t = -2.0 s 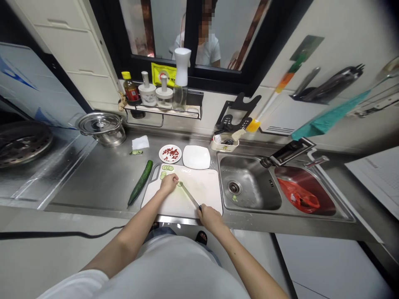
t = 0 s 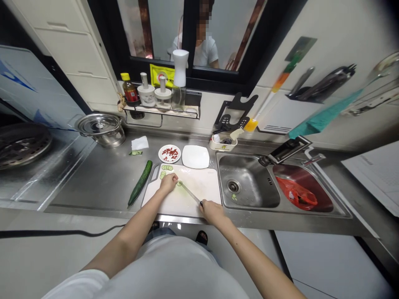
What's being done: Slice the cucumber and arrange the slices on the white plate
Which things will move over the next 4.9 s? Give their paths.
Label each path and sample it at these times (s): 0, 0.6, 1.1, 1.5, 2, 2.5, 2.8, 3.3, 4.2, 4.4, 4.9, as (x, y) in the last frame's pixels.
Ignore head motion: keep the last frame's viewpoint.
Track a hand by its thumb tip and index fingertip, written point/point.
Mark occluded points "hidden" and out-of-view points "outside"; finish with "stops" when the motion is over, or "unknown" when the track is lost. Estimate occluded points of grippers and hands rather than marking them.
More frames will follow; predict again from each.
kitchen knife with black handle: (193, 196) (195, 198) (196, 200) (199, 203) (201, 194) (202, 192) stops
cucumber slice: (180, 184) (180, 184) (180, 184) (180, 184) (180, 184) (180, 182) (181, 185) (170, 182) (163, 179) stops
left hand: (176, 180)/(177, 180) (175, 180)/(177, 179) (176, 181)/(177, 179) (176, 180)/(177, 179) (176, 180)/(177, 179) (180, 183)/(179, 181) (178, 182)/(180, 182) (168, 181)/(169, 180) (159, 178)/(161, 177) (162, 176)/(163, 173) (170, 169)/(170, 166)
right hand: (201, 205)/(203, 206) (203, 208)/(204, 209) (205, 210)/(206, 211) (207, 213)/(209, 215) (204, 208)/(203, 209) (205, 204)/(206, 206) stops

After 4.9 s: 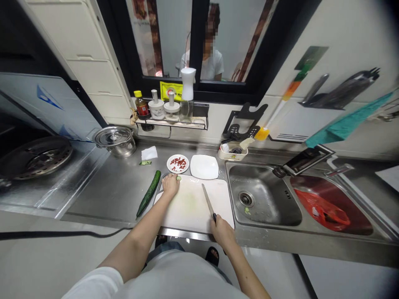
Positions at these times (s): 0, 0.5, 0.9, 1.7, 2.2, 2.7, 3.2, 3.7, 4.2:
kitchen knife with black handle: (209, 203) (209, 204) (209, 204) (202, 211) (199, 213) (199, 212) stops
cucumber slice: (180, 178) (180, 179) (187, 189) (187, 193) stops
left hand: (178, 179)/(178, 177) (178, 180)/(178, 179) (183, 190)/(184, 187) stops
right hand: (213, 219)/(214, 222) (213, 219)/(214, 222) (213, 219)/(214, 221) (208, 223)/(211, 226) (206, 225)/(209, 227) (206, 225)/(209, 227) (206, 224)/(208, 225) stops

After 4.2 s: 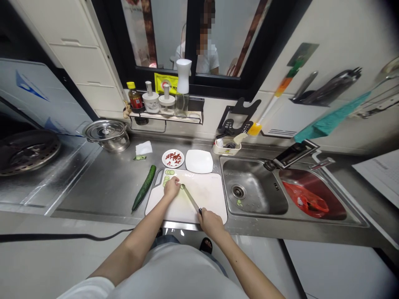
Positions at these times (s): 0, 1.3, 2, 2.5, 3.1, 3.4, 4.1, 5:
kitchen knife with black handle: (193, 202) (194, 200) (195, 201) (199, 202) (206, 198) stops
cucumber slice: (183, 186) (183, 186) (183, 186) (183, 186) (183, 186) (183, 188) (164, 186) (165, 187)
left hand: (178, 184)/(179, 181) (178, 184)/(179, 181) (178, 184)/(178, 181) (178, 184)/(179, 181) (181, 187)/(182, 185) (182, 187)/(181, 187) (163, 186)/(163, 185) (162, 186)/(163, 186)
right hand: (200, 213)/(201, 215) (201, 211)/(203, 213) (203, 211)/(204, 212) (205, 213)/(208, 214) (210, 209)/(213, 212) stops

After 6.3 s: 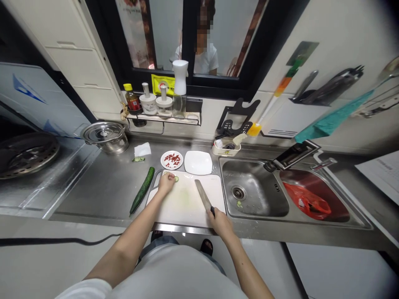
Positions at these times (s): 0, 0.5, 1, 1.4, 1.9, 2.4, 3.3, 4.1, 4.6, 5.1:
kitchen knife with black handle: (204, 199) (205, 199) (202, 201) (196, 209) (196, 209) (196, 207) (195, 205) stops
cucumber slice: (176, 179) (183, 190) stops
left hand: (175, 178)/(174, 177) (183, 187)/(184, 190) (180, 189)/(180, 186) stops
right hand: (209, 210)/(211, 213) (210, 210)/(211, 213) (208, 212)/(210, 215) (203, 220)/(206, 223) (204, 221)/(206, 222) (204, 220)/(206, 221) (203, 216)/(205, 219) (203, 216)/(205, 218) (204, 215)/(206, 216) (206, 212)/(208, 212)

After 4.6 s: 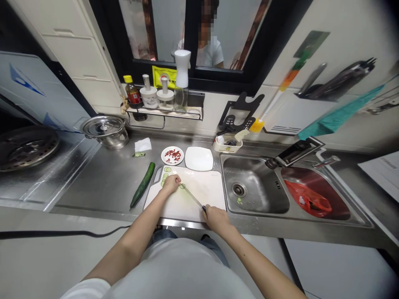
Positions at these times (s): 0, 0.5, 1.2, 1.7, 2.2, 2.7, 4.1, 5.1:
kitchen knife with black handle: (196, 200) (197, 199) (198, 200) (199, 203) (201, 206) (210, 192) (203, 192) (204, 193)
cucumber slice: (169, 169) (169, 169) (169, 169) (169, 169) (169, 169) (169, 169) (169, 169) (182, 187)
left hand: (179, 184)/(180, 182) (179, 184)/(180, 182) (179, 184)/(180, 182) (179, 184)/(180, 182) (180, 185)/(182, 181) (181, 185)/(182, 185) (167, 172)/(167, 169) (182, 185)/(185, 187)
right hand: (204, 210)/(206, 212) (207, 207)/(209, 208) (207, 210)/(209, 211) (209, 213)/(211, 214) (210, 217)/(213, 219) (211, 204)/(212, 209) (208, 205)/(210, 209) (208, 205)/(209, 208)

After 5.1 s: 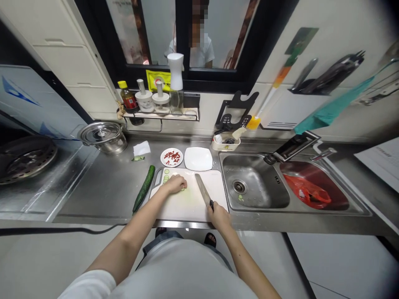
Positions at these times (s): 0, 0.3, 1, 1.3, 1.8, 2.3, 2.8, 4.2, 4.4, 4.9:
kitchen knife with black handle: (204, 193) (205, 193) (198, 204) (197, 205) (196, 204) (196, 205) (195, 204) (196, 203) (197, 204) (198, 206)
right hand: (209, 204)/(211, 207) (210, 205)/(212, 208) (206, 216)/(209, 217) (206, 216)/(208, 217) (205, 216)/(207, 216) (206, 218)/(207, 219) (205, 217)/(206, 218) (206, 214)/(207, 216) (206, 215)/(207, 216) (210, 220)/(211, 221)

